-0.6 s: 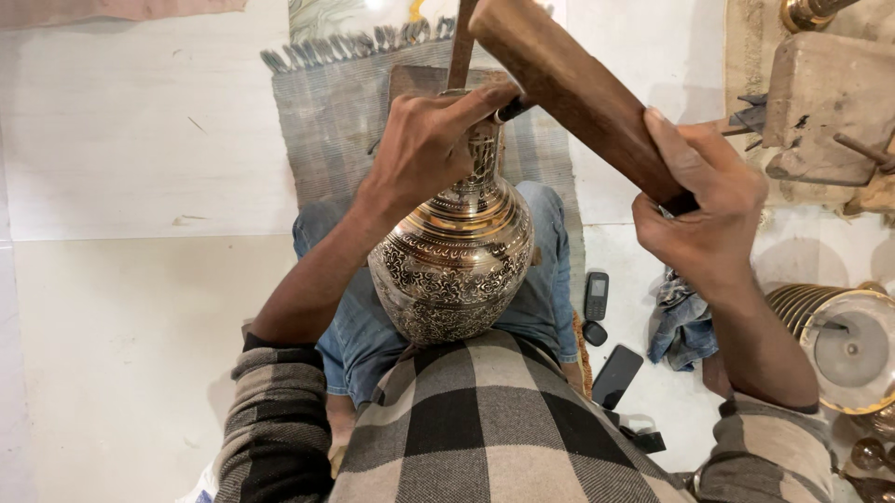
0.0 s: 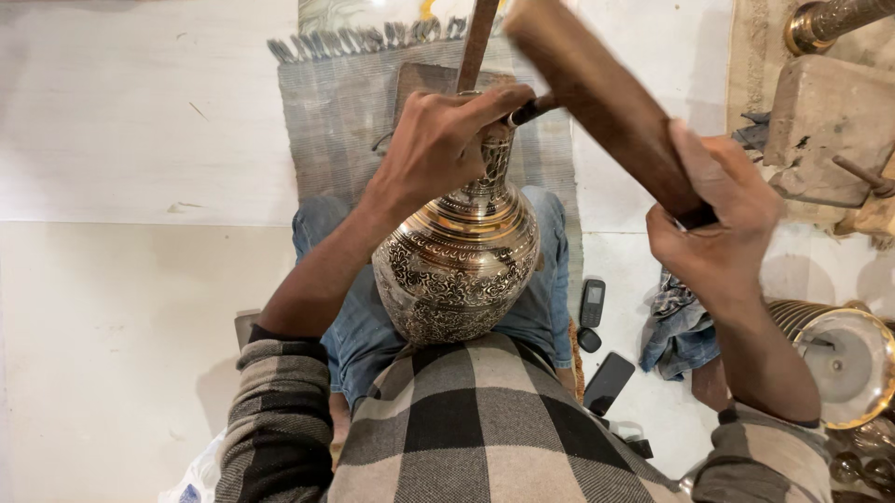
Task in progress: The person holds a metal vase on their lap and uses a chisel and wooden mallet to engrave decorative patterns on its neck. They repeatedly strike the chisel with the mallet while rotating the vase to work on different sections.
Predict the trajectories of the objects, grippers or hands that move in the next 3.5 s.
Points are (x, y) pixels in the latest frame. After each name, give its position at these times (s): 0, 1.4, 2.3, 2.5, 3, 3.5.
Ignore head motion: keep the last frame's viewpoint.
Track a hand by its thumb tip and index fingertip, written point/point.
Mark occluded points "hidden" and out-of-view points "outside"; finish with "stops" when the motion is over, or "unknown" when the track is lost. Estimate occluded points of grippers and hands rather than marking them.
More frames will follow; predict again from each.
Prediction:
wooden mallet: (613, 109) (593, 126) (629, 136) (628, 145) (634, 144) (625, 157)
metal chisel: (529, 110) (508, 120) (518, 122) (507, 118) (514, 122) (493, 131)
left hand: (481, 117)/(520, 94) (479, 110)/(512, 95) (487, 113)/(518, 104) (491, 114)/(508, 93) (483, 107)/(511, 102) (472, 111)/(503, 101)
right hand: (664, 204)/(676, 128) (666, 197)/(664, 130) (695, 213)/(698, 142) (710, 224)/(700, 154) (689, 228)/(695, 147) (726, 219)/(703, 151)

